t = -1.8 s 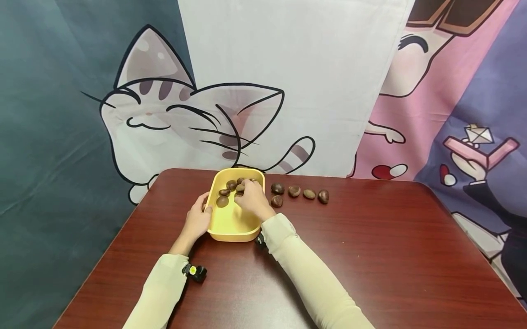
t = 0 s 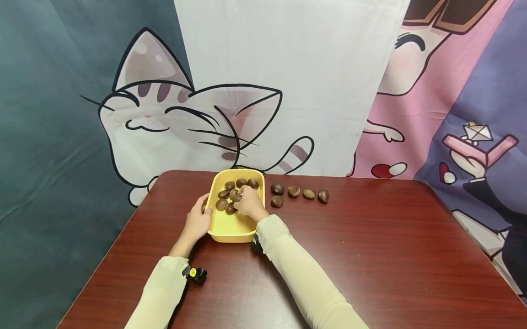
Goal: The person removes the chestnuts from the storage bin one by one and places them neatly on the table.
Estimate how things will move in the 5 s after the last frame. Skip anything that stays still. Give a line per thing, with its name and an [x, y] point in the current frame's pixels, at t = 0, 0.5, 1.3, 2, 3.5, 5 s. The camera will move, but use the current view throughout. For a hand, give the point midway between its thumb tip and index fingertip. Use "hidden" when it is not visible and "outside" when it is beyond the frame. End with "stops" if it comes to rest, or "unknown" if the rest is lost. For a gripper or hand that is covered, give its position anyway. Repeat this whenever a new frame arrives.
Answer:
brown chestnut: [238, 196] [235, 193] [263, 186] [287, 195] hidden [292, 202]
right hand: [235, 201] [230, 194] [260, 187] [286, 196] [271, 192] [226, 205]

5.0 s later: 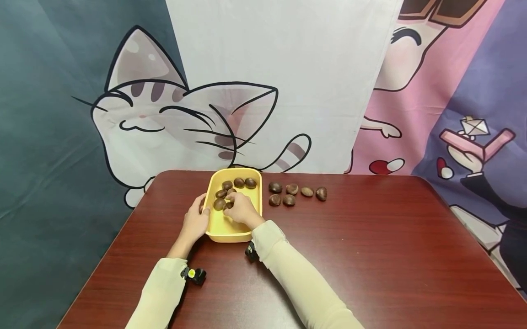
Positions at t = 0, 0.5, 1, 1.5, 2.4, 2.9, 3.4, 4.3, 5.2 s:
brown chestnut: [229, 206] [228, 209] [227, 210] [228, 207] [229, 192] [254, 186] [283, 189] [303, 202] [300, 204]
right hand: [223, 205] [224, 209] [225, 214] [224, 211] [227, 193] [251, 188] [280, 190] [302, 203] [299, 201]

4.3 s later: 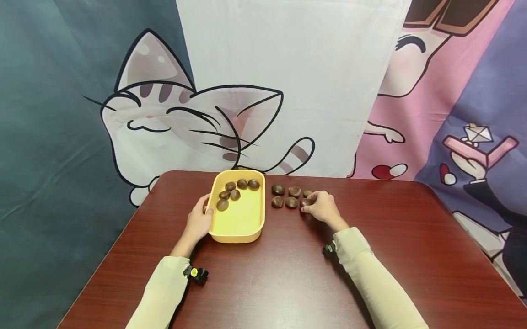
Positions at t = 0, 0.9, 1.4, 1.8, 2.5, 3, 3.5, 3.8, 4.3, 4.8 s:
right hand: [305, 205] [302, 203] [263, 191] [238, 195] [221, 204] [218, 209] [218, 216] [217, 218] [218, 211] [218, 203]

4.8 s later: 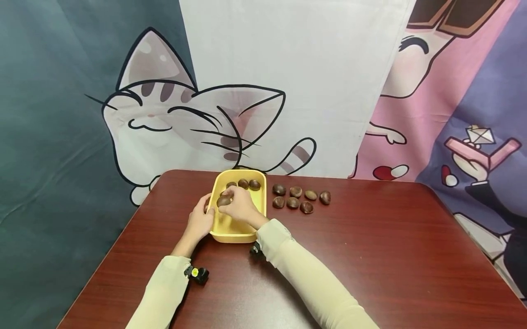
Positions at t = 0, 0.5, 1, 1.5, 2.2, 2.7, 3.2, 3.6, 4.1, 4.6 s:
brown chestnut: [224, 200] [246, 196] [282, 193] [317, 201] [325, 212] stops
right hand: [219, 203] [242, 197] [279, 195] [314, 202] [325, 213] [307, 198] [258, 182] [242, 188] [235, 190] [231, 193]

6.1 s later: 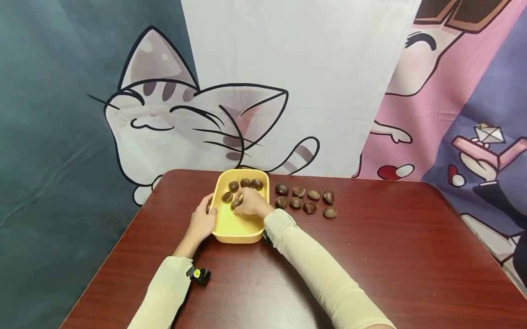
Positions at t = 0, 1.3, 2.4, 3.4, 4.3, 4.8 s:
brown chestnut: [236, 204] [267, 195] [283, 213] [279, 217] hidden hidden
right hand: [233, 207] [264, 198] [282, 216] [278, 219] [245, 187] [245, 183]

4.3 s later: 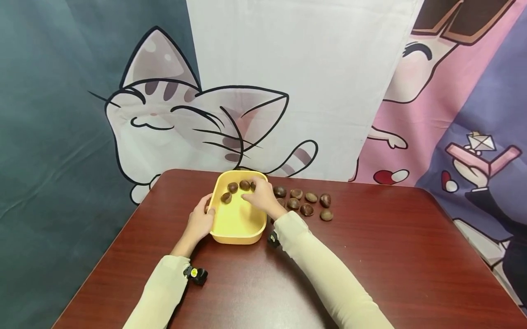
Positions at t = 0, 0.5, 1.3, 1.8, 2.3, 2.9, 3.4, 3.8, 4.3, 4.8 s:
brown chestnut: [245, 185] [245, 185] [239, 187] [236, 199] [236, 200] [232, 203] [230, 199] [232, 193] [261, 191] [280, 204]
right hand: [244, 187] [244, 183] [241, 190] [234, 201] [233, 202] [231, 204] [230, 202] [232, 196] [260, 193] [282, 206]

